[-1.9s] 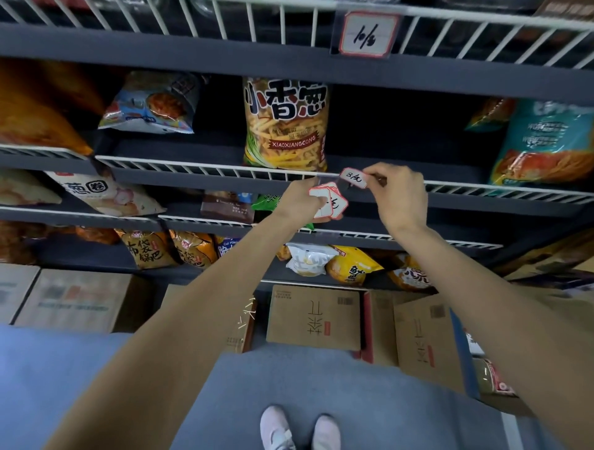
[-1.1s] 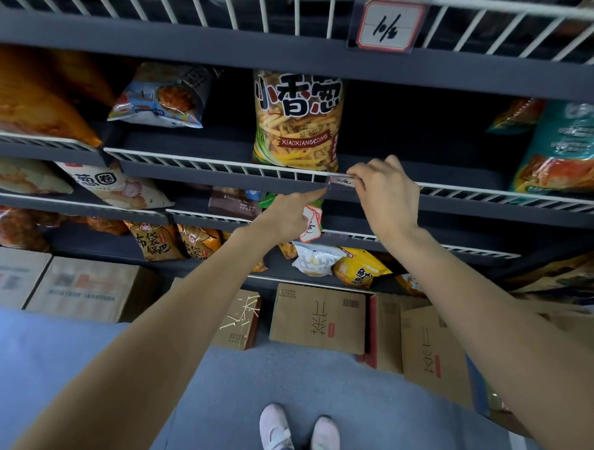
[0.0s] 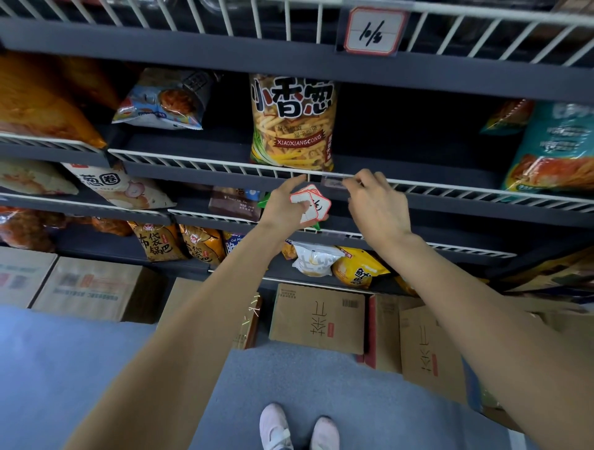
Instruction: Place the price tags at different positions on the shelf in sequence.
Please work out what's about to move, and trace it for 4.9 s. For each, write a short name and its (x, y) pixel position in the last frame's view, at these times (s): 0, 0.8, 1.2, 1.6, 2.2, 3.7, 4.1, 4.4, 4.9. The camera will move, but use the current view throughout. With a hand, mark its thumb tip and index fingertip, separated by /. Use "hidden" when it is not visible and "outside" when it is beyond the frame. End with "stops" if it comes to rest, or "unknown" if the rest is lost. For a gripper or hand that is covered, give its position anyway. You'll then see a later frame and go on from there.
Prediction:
red-bordered price tag marked 8: (334, 183) (238, 193) (113, 206) hidden hidden hidden hidden hidden hidden
red-bordered price tag stack with tag marked 3: (312, 204) (230, 221) outside outside outside outside outside outside outside
left hand: (305, 205)/(304, 180) (222, 216)/(229, 216) outside outside outside outside outside outside outside
right hand: (365, 207)/(354, 186) (243, 209)/(234, 203) outside outside outside outside outside outside outside

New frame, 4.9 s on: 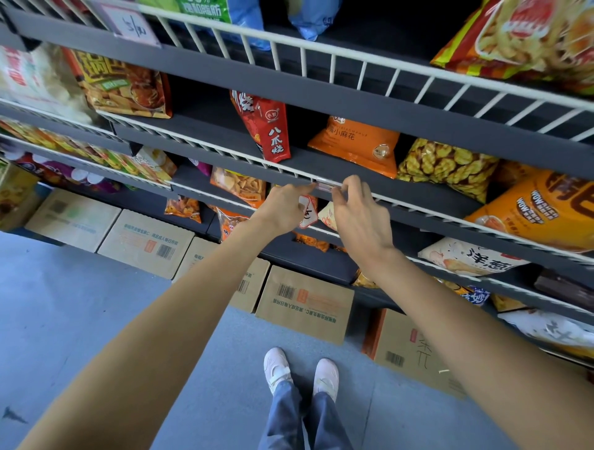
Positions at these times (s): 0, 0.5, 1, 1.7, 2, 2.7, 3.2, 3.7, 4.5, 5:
red-bordered price tag stack with tag marked 3: (307, 210) (312, 207) (314, 208) (316, 206) (315, 207) (315, 212) (312, 207) (288, 196) outside outside
left hand: (297, 203)/(311, 178) (301, 201)/(313, 177) (306, 203)/(313, 178) (306, 199)/(313, 177) (300, 208)/(318, 176) (295, 208)/(325, 173) (298, 202)/(315, 178) (288, 191)/(288, 191) outside outside
right hand: (358, 232)/(350, 202) (358, 219)/(348, 200) (373, 214)/(343, 185) (348, 204)/(339, 185) (347, 205)/(339, 182) (350, 212)/(340, 189) (340, 185)/(344, 176) (305, 184)/(294, 182) outside outside

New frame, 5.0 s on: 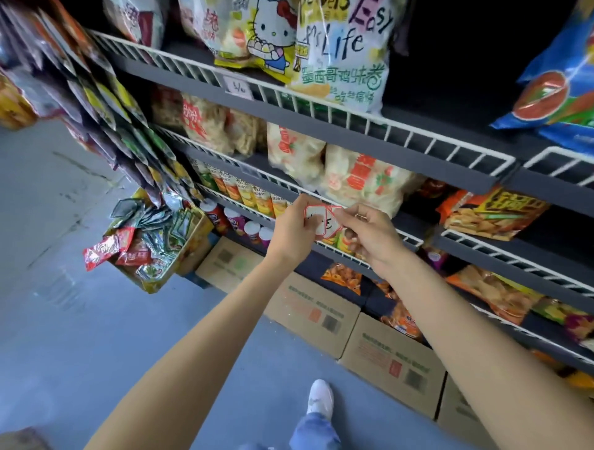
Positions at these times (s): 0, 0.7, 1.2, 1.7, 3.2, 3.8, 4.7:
red-bordered price tag marked 5: hidden (268, 188) (266, 178) (262, 171) (251, 174) (251, 172) (256, 172)
red-bordered price tag stack with tag marked 3: (322, 222) (235, 192) (247, 186) (252, 187) (228, 197) (233, 190) (236, 230)
left hand: (315, 214)/(318, 207) (227, 187)/(233, 180) (239, 182)/(239, 164) (243, 184)/(242, 167) (218, 190)/(236, 167) (226, 184)/(235, 167) (237, 228)/(234, 229)
right hand: (333, 212)/(340, 218) (266, 190)/(263, 182) (265, 173)/(262, 178) (259, 164)/(260, 165) (260, 186)/(257, 181) (263, 200)/(257, 177) (241, 229)/(242, 228)

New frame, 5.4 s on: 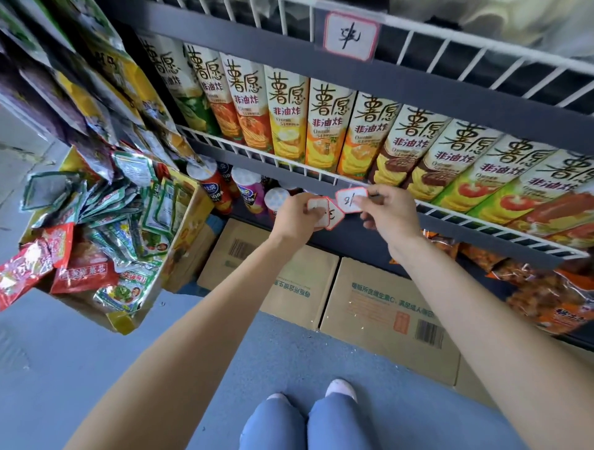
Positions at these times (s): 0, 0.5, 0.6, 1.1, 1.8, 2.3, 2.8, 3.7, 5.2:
red-bordered price tag marked 9: (352, 199) (374, 181) (375, 179) (375, 183) (351, 188) (348, 193) (349, 189) (502, 198) hidden
red-bordered price tag stack with tag marked 3: (325, 212) (343, 206) (345, 205) (350, 203) (325, 212) (325, 209) (324, 202) outside outside
left hand: (319, 208)/(322, 199) (340, 204)/(331, 178) (342, 203)/(332, 177) (348, 203)/(334, 183) (315, 207)/(331, 189) (314, 204)/(331, 187) (323, 203)/(320, 185) outside outside
right hand: (357, 198)/(356, 193) (384, 181)/(379, 171) (386, 176)/(381, 173) (386, 178)/(381, 174) (364, 194)/(363, 191) (378, 207)/(367, 199) (371, 214)/(366, 194) outside outside

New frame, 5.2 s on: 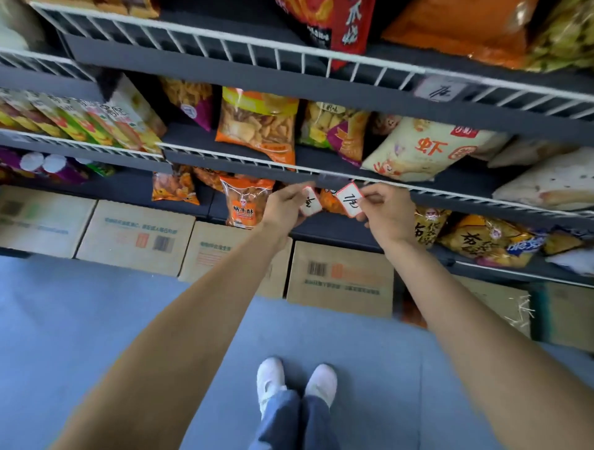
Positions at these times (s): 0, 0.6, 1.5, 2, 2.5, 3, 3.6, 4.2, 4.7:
red-bordered price tag marked 7: (350, 199) (349, 192) (329, 179) (330, 179) (328, 178) (334, 179) (341, 179) (341, 179) hidden
red-bordered price tag stack with tag marked 3: (309, 201) (330, 202) (311, 216) (311, 215) (317, 200) (309, 182) (544, 237) outside outside
left hand: (305, 194)/(312, 186) (329, 193)/(317, 175) (309, 206)/(315, 178) (311, 202)/(317, 174) (315, 190)/(314, 172) (303, 175)/(311, 167) (541, 232)/(525, 217) outside outside
right hand: (363, 197)/(356, 191) (359, 190)/(354, 187) (346, 189)/(341, 182) (346, 198)/(342, 187) (348, 199)/(341, 179) (326, 183)/(319, 183) (570, 238)/(560, 239) outside outside

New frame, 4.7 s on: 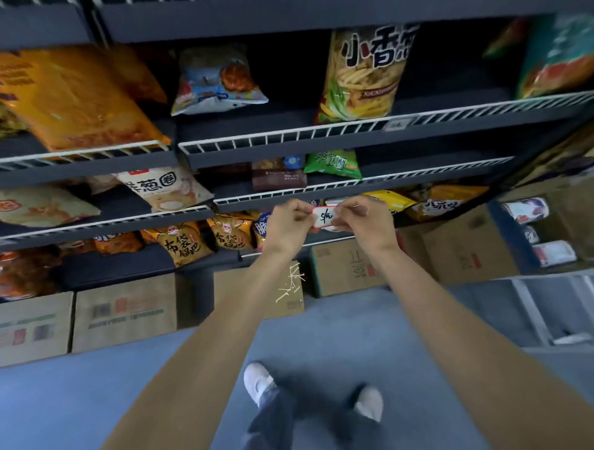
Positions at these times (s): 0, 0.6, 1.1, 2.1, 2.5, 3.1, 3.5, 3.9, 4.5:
red-bordered price tag stack with tag marked 3: (327, 216) (396, 195) (393, 183) (374, 184) (376, 183) (374, 183) stops
left hand: (312, 217)/(312, 212) (365, 211)/(363, 200) (376, 208)/(362, 181) (365, 214)/(365, 186) (363, 209)/(366, 181) (363, 208)/(366, 181) (363, 205)/(364, 179) (365, 204)/(360, 180) (367, 205)/(364, 188)
right hand: (337, 210)/(335, 210) (404, 191)/(403, 194) (401, 181)/(399, 183) (385, 180)/(380, 178) (393, 183)/(385, 177) (396, 192)/(386, 179) (393, 194)/(380, 179) (394, 192)/(386, 181) (390, 182)/(381, 178)

